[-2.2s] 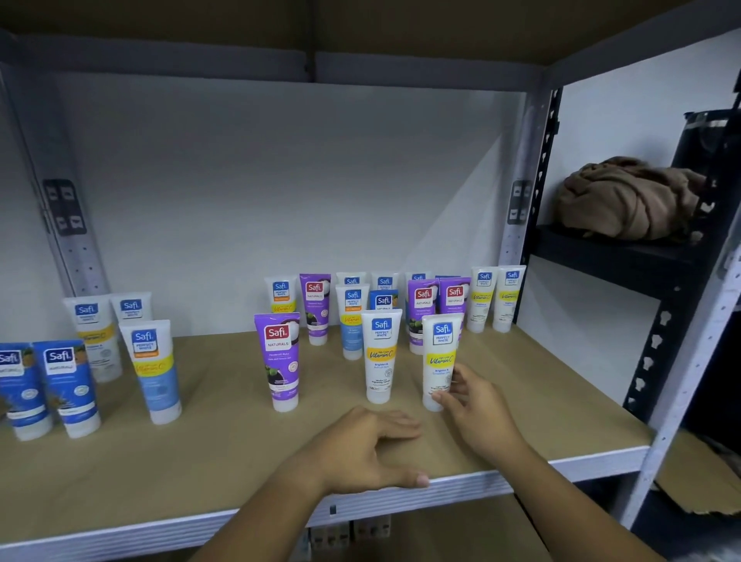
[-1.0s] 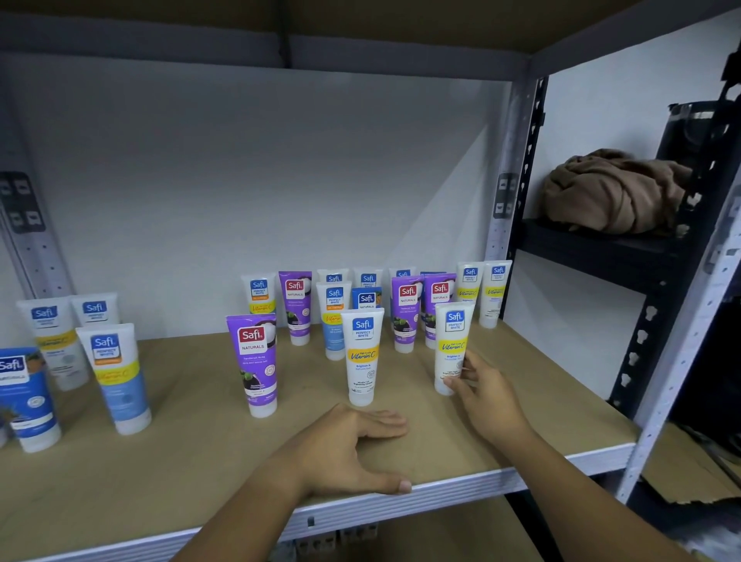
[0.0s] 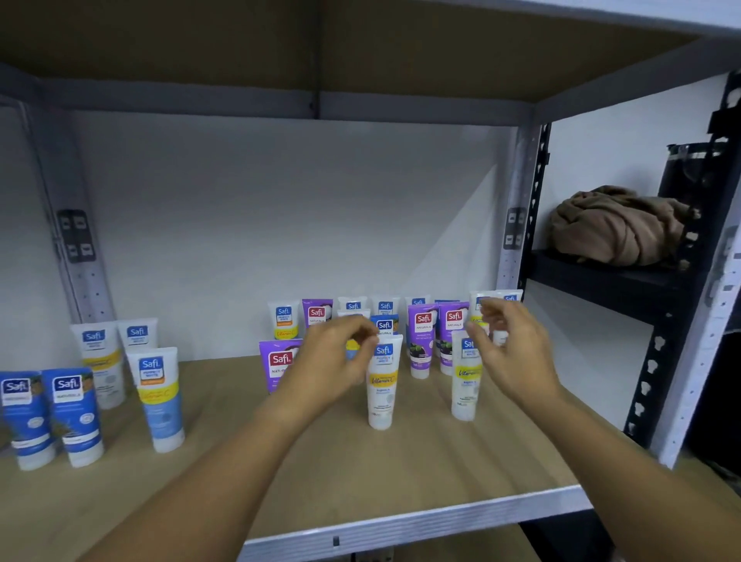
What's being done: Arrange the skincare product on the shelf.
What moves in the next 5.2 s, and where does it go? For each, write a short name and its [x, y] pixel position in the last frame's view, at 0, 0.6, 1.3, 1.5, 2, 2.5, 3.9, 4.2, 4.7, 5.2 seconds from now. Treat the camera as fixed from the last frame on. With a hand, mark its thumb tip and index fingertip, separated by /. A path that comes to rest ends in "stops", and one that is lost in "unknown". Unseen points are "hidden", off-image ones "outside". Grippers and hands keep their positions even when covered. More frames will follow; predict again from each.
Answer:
light blue and white Safi tube: [352, 346] [354, 347] [338, 277] [325, 298] [283, 436] [279, 436] [213, 398] stops
dark blue Safi Naturals tube: [384, 328] [384, 334] [382, 276] [371, 294] [345, 433] [341, 437] [255, 417] stops
left hand: [374, 339]/[377, 335] [352, 320]/[355, 309] [330, 237]/[336, 232] [316, 249]/[322, 242] [271, 386]/[282, 379] [284, 430]/[270, 391] [219, 424]/[217, 403] [215, 423]/[215, 402] [218, 420]/[212, 400] [209, 450]/[204, 435]
right hand: [471, 326]/[481, 304] [387, 318]/[381, 311] [392, 233]/[384, 233] [384, 243]/[372, 243] [355, 371]/[342, 371] [347, 423]/[349, 384] [247, 459]/[253, 424] [249, 459]/[255, 422] [249, 459]/[255, 421] [243, 466]/[254, 427]

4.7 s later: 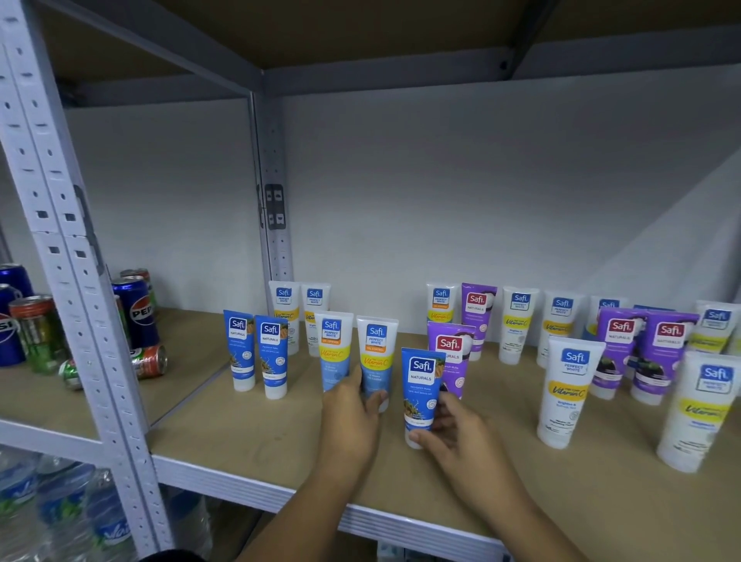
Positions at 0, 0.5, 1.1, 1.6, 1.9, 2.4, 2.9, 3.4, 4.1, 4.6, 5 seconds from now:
dark blue Safi Naturals tube: [420, 397] [418, 398] [298, 387] [238, 368] [230, 363] stops
white Safi Vitamin C tube: [286, 315] [286, 315] [286, 315] [286, 315] [286, 315] [286, 315] [286, 315] [286, 315] [286, 290] [312, 247] [389, 391]
white Safi Vitamin C tube: [314, 317] [314, 317] [314, 317] [314, 317] [314, 317] [314, 317] [314, 317] [314, 317] [324, 294] [357, 245] [460, 388]
left hand: [380, 388]/[375, 368] [377, 416]/[371, 401] [244, 480]/[254, 429] [223, 474]/[225, 433] [224, 475]/[225, 433] [223, 473]/[226, 430] [220, 418]/[228, 412] [273, 267]/[276, 255] [272, 252]/[284, 249] [296, 184]/[308, 179] [374, 324]/[389, 319]
right hand: [412, 436]/[419, 400] [407, 441]/[418, 405] [284, 428]/[296, 400] [225, 403]/[239, 384] [218, 398]/[231, 380] [214, 396]/[232, 379] [240, 381]/[244, 364] [308, 267]/[304, 255] [332, 266]/[327, 255] [374, 194]/[365, 184] [477, 333]/[466, 316]

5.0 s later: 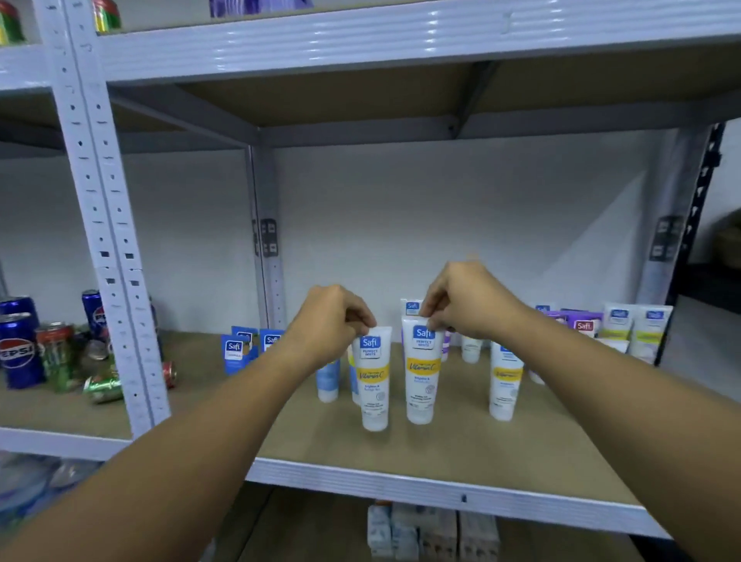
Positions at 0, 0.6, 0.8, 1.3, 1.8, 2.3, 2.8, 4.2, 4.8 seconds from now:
white Safi Vitamin C tube: [373, 378] [395, 401] [395, 400] [414, 403] [493, 406] [505, 400] [505, 399] [512, 393] [512, 392]
white Safi Vitamin C tube: [423, 369] [446, 406] [446, 407] [464, 408] [549, 414] [557, 392] [548, 381] stops
left hand: [360, 327]/[371, 324] [392, 362]/[398, 350] [398, 397]/[390, 367] [423, 437]/[415, 409] [504, 441]/[496, 414] [515, 435]/[509, 406] [515, 432]/[507, 404] [522, 435]/[510, 409] [525, 433]/[511, 408]
right hand: [433, 329]/[425, 318] [450, 368]/[452, 364] [445, 403]/[450, 380] [452, 440]/[466, 413] [537, 446]/[546, 418] [549, 418]/[554, 394] [544, 406]/[549, 382] [536, 487]/[530, 445] [537, 485]/[530, 442]

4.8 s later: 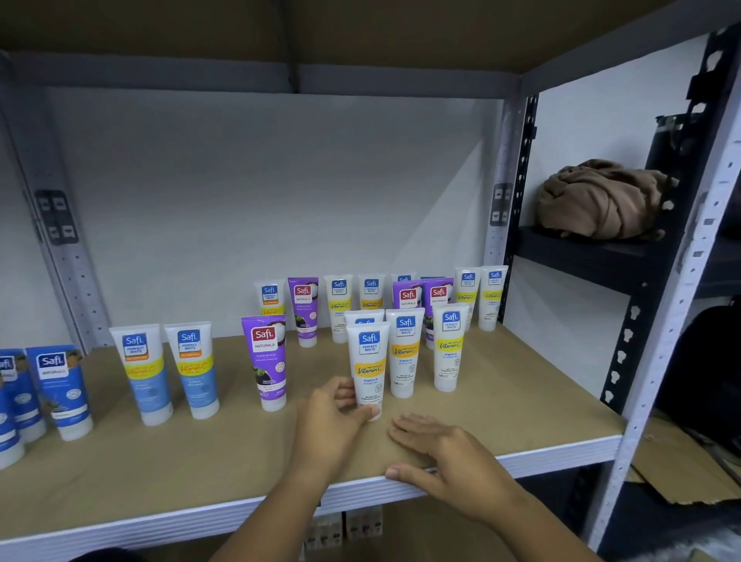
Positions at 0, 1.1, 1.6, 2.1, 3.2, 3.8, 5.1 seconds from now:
purple Safi Naturals tube: [406, 299] [409, 307] [394, 257] [316, 269] [260, 401] [267, 392] [265, 386]
purple Safi Naturals tube: [435, 304] [436, 306] [434, 260] [365, 266] [306, 396] [311, 383] [313, 360]
left hand: [379, 412]/[365, 390] [413, 288]/[406, 281] [397, 225]/[390, 221] [317, 214]/[306, 212] [254, 362]/[253, 346] [277, 434]/[262, 405] [273, 425]/[262, 396]
right hand: [386, 469]/[385, 421] [436, 284]/[436, 283] [432, 222]/[434, 223] [373, 205]/[373, 201] [320, 358]/[319, 339] [302, 422]/[315, 399] [304, 415]/[314, 389]

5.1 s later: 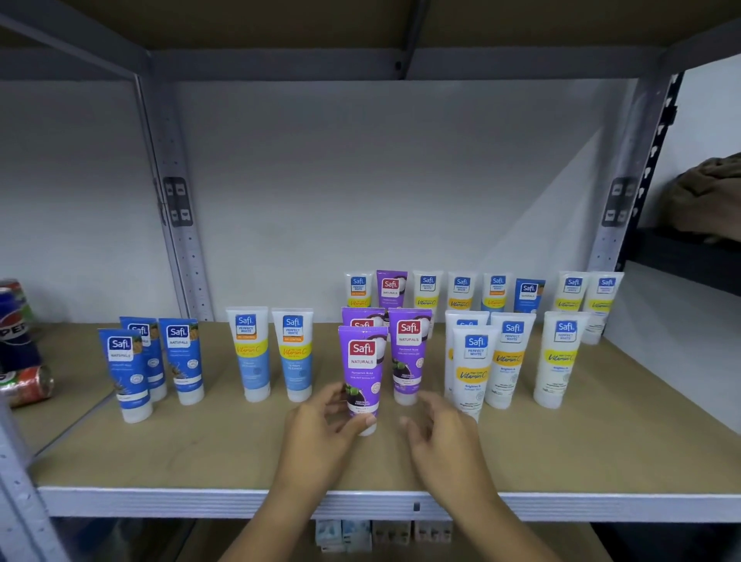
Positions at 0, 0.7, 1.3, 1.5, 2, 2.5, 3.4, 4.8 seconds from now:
purple Safi Naturals tube: [362, 379] [363, 376] [363, 374] [363, 374] [361, 355] stops
light blue and white Safi tube: [359, 293] [359, 293] [359, 293] [359, 293] [359, 293] [359, 293] [329, 226] [262, 404]
purple Safi Naturals tube: [391, 294] [391, 294] [391, 294] [391, 294] [391, 294] [391, 294] [373, 225] [309, 409]
left hand: [372, 420]/[362, 388] [373, 415]/[368, 389] [372, 412]/[368, 387] [374, 414]/[368, 390] [348, 278]/[342, 263] [362, 270]/[360, 253] [325, 194]/[327, 185] [268, 404]/[260, 362]
right hand: [402, 414]/[411, 388] [377, 503]/[371, 445] [375, 501]/[372, 440] [374, 502]/[371, 441] [400, 315]/[395, 309] [391, 271]/[389, 257] [374, 185]/[373, 179] [299, 402]/[317, 365]

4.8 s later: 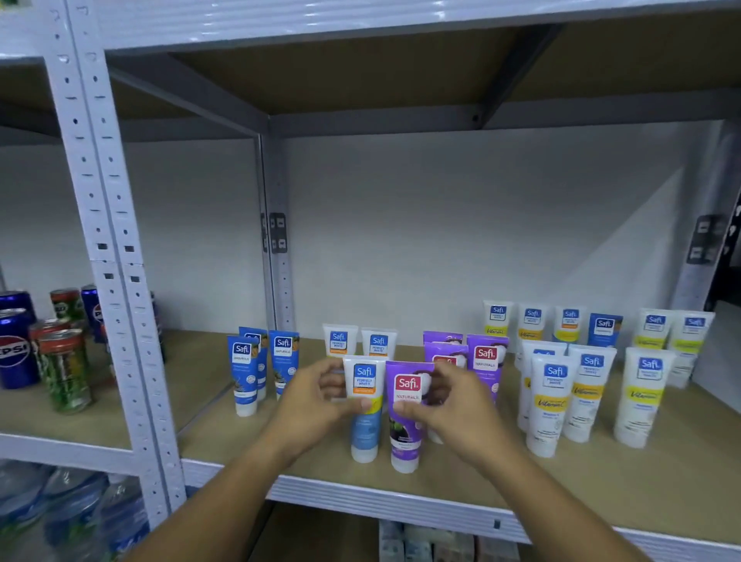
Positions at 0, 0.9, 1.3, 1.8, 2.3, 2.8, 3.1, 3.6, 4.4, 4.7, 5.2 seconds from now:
light blue and white Safi tube: [365, 408] [424, 416] [438, 416] [439, 415] [439, 415] [439, 416] [414, 417] [365, 393] [376, 383] [375, 383] [383, 386]
purple Safi Naturals tube: [406, 416] [484, 418] [498, 404] [494, 397] [493, 395] stops
left hand: [369, 409]/[360, 372] [433, 466]/[425, 432] [448, 464]/[438, 431] [449, 463]/[436, 431] [450, 463]/[437, 429] [448, 462]/[437, 428] [422, 464]/[413, 434] [373, 432]/[367, 408] [383, 419]/[372, 400] [383, 419]/[371, 402] [387, 366]/[384, 363]
right hand: [395, 409]/[409, 379] [467, 459]/[478, 427] [483, 440]/[489, 417] [479, 430]/[487, 408] [477, 428]/[485, 404] [488, 437]/[500, 418] [426, 500]/[433, 478] [386, 488]/[374, 441] [387, 490]/[379, 442] [387, 491]/[379, 442] [430, 404]/[428, 402]

